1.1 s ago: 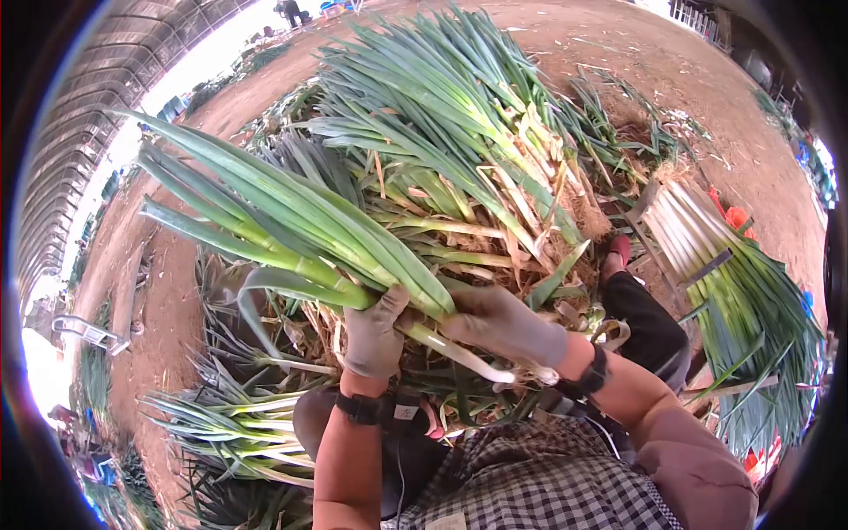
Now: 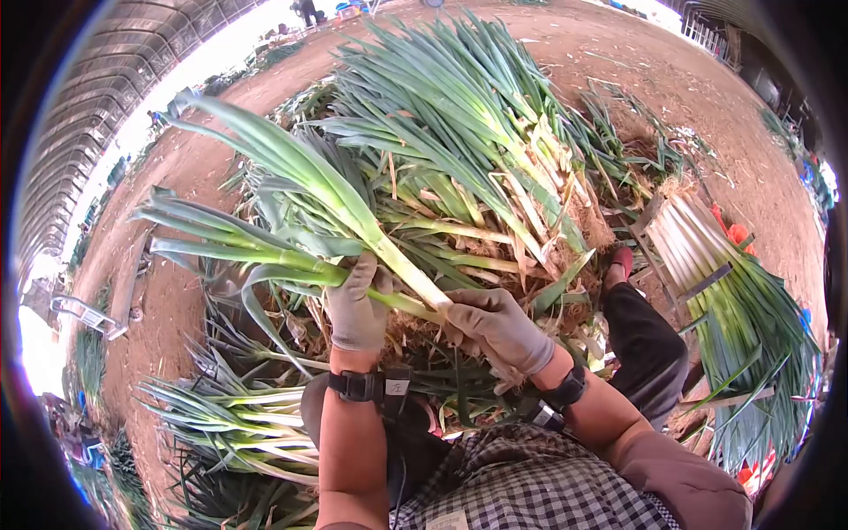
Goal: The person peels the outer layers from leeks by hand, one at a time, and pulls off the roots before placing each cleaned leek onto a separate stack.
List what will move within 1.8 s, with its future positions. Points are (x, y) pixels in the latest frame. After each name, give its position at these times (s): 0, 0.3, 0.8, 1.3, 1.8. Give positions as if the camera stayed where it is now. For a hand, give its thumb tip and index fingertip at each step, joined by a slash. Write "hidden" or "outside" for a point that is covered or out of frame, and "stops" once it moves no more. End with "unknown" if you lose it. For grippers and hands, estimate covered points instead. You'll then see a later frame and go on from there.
leek with loose pale outer skin: (363, 228) (363, 233) (356, 207) (381, 228) (363, 255)
leek with a drooping leaf: (305, 268) (306, 261) (348, 257) (314, 246) (323, 267)
left hand: (373, 268)/(370, 245) (376, 251)/(372, 237) (439, 280)/(430, 274) (373, 255)/(376, 253) (394, 262)/(384, 260)
right hand: (452, 304)/(438, 309) (446, 319)/(438, 320) (462, 278)/(462, 254) (484, 290)/(485, 263) (429, 294)/(434, 275)

